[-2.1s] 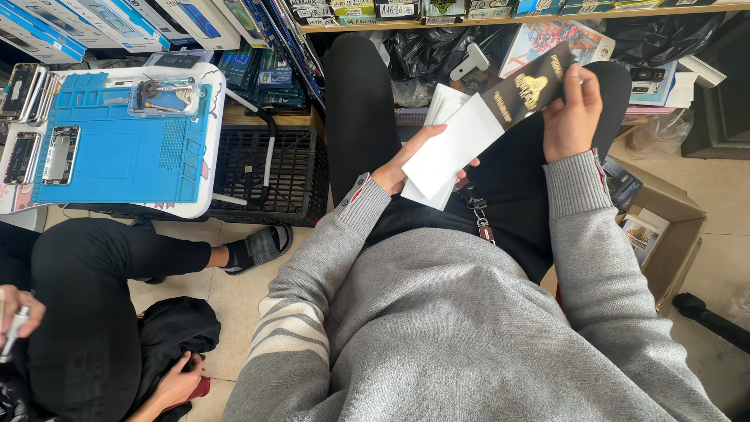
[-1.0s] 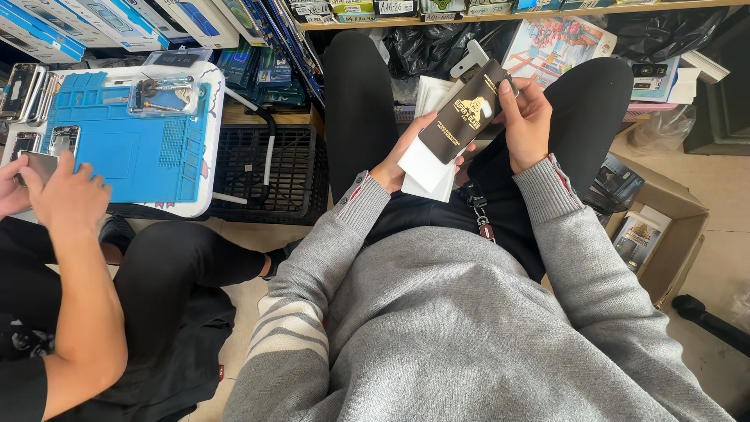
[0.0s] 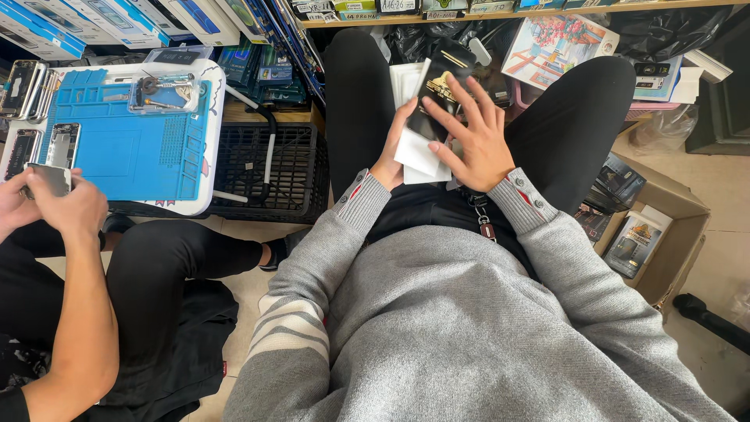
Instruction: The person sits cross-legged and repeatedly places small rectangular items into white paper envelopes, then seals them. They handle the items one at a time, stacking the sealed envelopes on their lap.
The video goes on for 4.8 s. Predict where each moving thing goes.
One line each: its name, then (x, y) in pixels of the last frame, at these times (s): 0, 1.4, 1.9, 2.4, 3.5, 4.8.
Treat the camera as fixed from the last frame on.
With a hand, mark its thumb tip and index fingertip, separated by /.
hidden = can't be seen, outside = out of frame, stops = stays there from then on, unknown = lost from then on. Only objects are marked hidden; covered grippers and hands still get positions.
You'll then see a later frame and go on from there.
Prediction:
black screen protector with gold logo: (441, 90) (442, 92) (426, 83) (442, 91) (431, 86) (467, 100)
white paper envelope: (423, 127) (423, 128) (418, 126) (421, 129) (421, 124) (453, 139)
left hand: (417, 100)/(445, 100) (414, 99)/(451, 100) (401, 90)/(440, 96) (411, 100)/(449, 105) (408, 97)/(445, 98) (455, 117)/(444, 123)
right hand: (431, 144)/(425, 102) (455, 124)/(452, 85) (428, 159)/(417, 127) (461, 119)/(455, 88) (433, 155)/(417, 121) (473, 107)/(483, 108)

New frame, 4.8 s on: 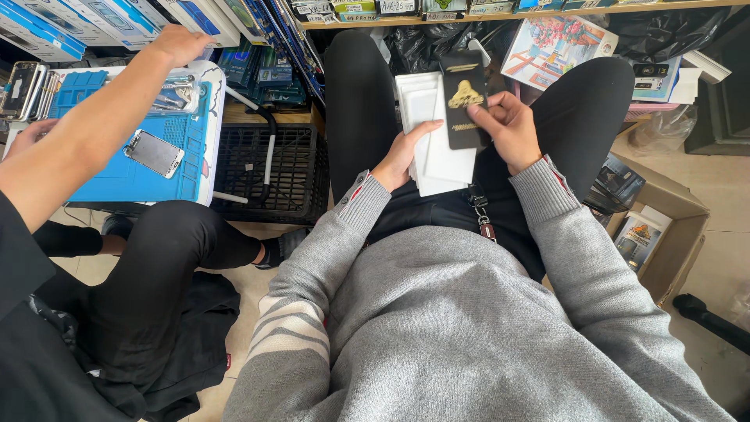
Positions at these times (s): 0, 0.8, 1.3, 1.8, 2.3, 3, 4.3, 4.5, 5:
black screen protector with gold logo: (465, 100) (563, 51) (541, 58) (512, 68) (545, 58) (516, 67) (493, 84) (492, 85) (482, 93)
white paper envelope: (451, 138) (464, 138) (468, 145) (457, 152) (454, 156) (453, 154) stops
left hand: (453, 116)/(442, 122) (449, 136)/(449, 120) (455, 143)/(456, 131) (456, 141)/(459, 123) (453, 141)/(453, 124) (462, 138)/(449, 118) (447, 134)/(446, 115) stops
right hand: (472, 107)/(481, 108) (543, 70)/(557, 56) (514, 79)/(535, 60) (490, 93)/(507, 73) (517, 79)/(537, 59) (492, 90)/(505, 74) (501, 88)/(527, 56) (500, 89)/(542, 42) (498, 92)/(522, 52)

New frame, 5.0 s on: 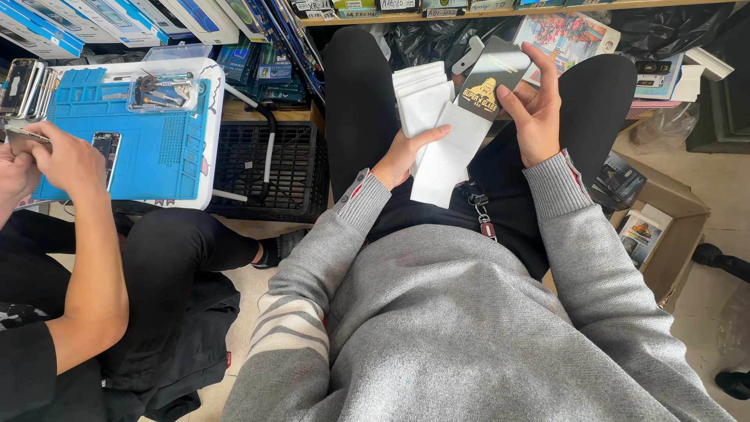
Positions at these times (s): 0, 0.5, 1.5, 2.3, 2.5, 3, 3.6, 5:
stack of white paper envelopes: (423, 114) (413, 107) (415, 108) (420, 120) (427, 129) (427, 127) (425, 128) (434, 138)
black screen protector with gold logo: (484, 90) (462, 93) hidden hidden hidden hidden hidden hidden
white paper envelope: (449, 155) (441, 151) (440, 152) (460, 123) (499, 95) (693, 138) (621, 239) hidden
left hand: (447, 131)/(448, 113) (439, 120)/(441, 111) (452, 119)/(439, 106) (446, 126)/(445, 110) (434, 113)/(443, 118) (436, 115)/(451, 105) (440, 109)/(440, 108) (459, 120)/(439, 120)
right hand: (500, 89)/(525, 49) (475, 110)/(477, 79) (459, 126)/(459, 101) (475, 112)/(478, 107) (518, 86)/(527, 91) (712, 150)/(714, 148) (633, 246)/(635, 252) (451, 112)/(460, 102)

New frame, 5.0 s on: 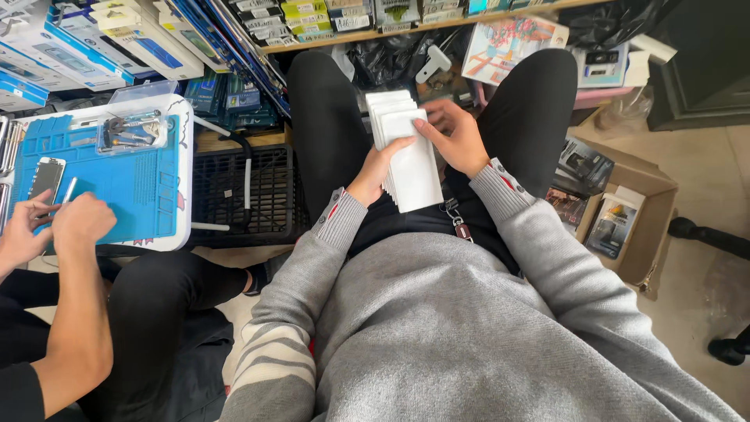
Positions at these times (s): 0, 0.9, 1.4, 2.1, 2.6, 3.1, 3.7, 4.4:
stack of white paper envelopes: (401, 148) (399, 142) (406, 157) (407, 158) (410, 160) (415, 162) (416, 163) (409, 169)
black screen protector with gold logo: hidden hidden hidden hidden hidden (449, 99) (476, 88) (445, 125)
white paper envelope: (411, 159) (425, 142) (419, 142) (423, 151) (425, 154) (432, 155) (434, 155) (412, 148)
left hand: (421, 128)/(405, 129) (392, 119)/(394, 102) (421, 127)/(424, 126) (425, 135)/(429, 134) (428, 142)/(431, 140) (437, 157)/(435, 151) (431, 152)/(437, 146) (414, 135)/(427, 145)
right hand: (415, 121)/(422, 110) (450, 104)/(451, 97) (445, 99)/(445, 94) (437, 105)/(437, 97) (436, 107)/(439, 110) (448, 107)/(447, 110) (495, 67)/(497, 72) (462, 92)/(462, 99)

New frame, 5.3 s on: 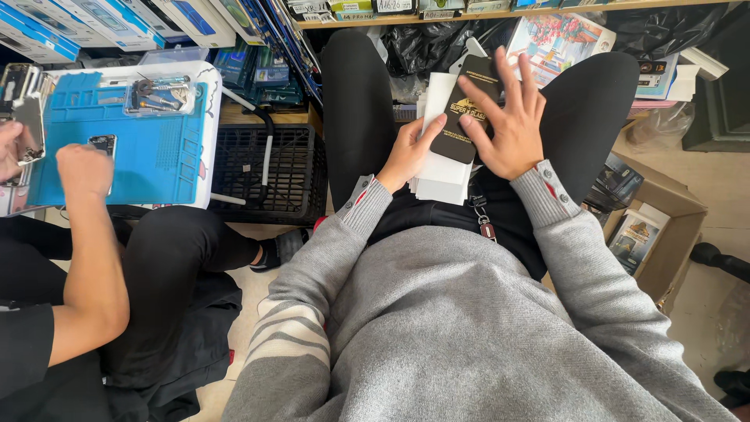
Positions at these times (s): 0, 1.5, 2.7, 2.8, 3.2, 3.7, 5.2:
stack of white paper envelopes: (441, 155) (439, 148) (429, 137) (429, 137) (432, 137) (431, 148) (440, 150)
black screen protector with gold logo: (465, 109) (467, 105) (442, 90) (444, 90) (446, 91) (462, 114) (540, 55)
white paper envelope: (444, 130) (442, 125) (422, 116) (423, 116) (427, 116) (434, 132) (451, 150)
left hand: (443, 119)/(456, 123) (438, 116)/(446, 129) (420, 107)/(430, 115) (424, 105)/(435, 113) (426, 105)/(434, 121) (436, 111)/(451, 116) (451, 128)/(458, 134)
right hand: (462, 116)/(461, 80) (480, 106)/(483, 64) (437, 147)/(427, 112) (434, 150)/(426, 117) (472, 107)/(489, 79) (475, 118)/(484, 106) (535, 77)/(561, 48)

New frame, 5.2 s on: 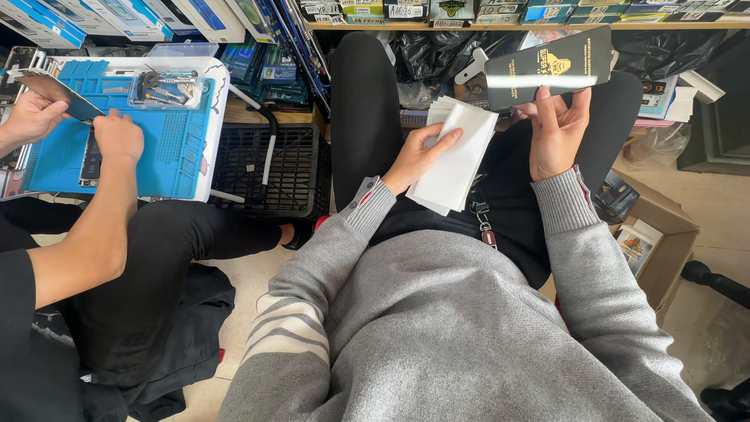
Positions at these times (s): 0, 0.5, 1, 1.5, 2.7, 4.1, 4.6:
black screen protector with gold logo: (547, 68) (532, 71) (495, 93) (495, 103) hidden hidden hidden
white paper envelope: (456, 156) (456, 154) (456, 161) (457, 162) (461, 149) (543, 90) (694, 225)
right hand: (542, 89)/(568, 62) (531, 93)/(548, 84) (509, 111)/(522, 105) (519, 102)/(539, 63) (486, 122)/(492, 99) (553, 91)/(557, 76) (704, 231)/(700, 237)

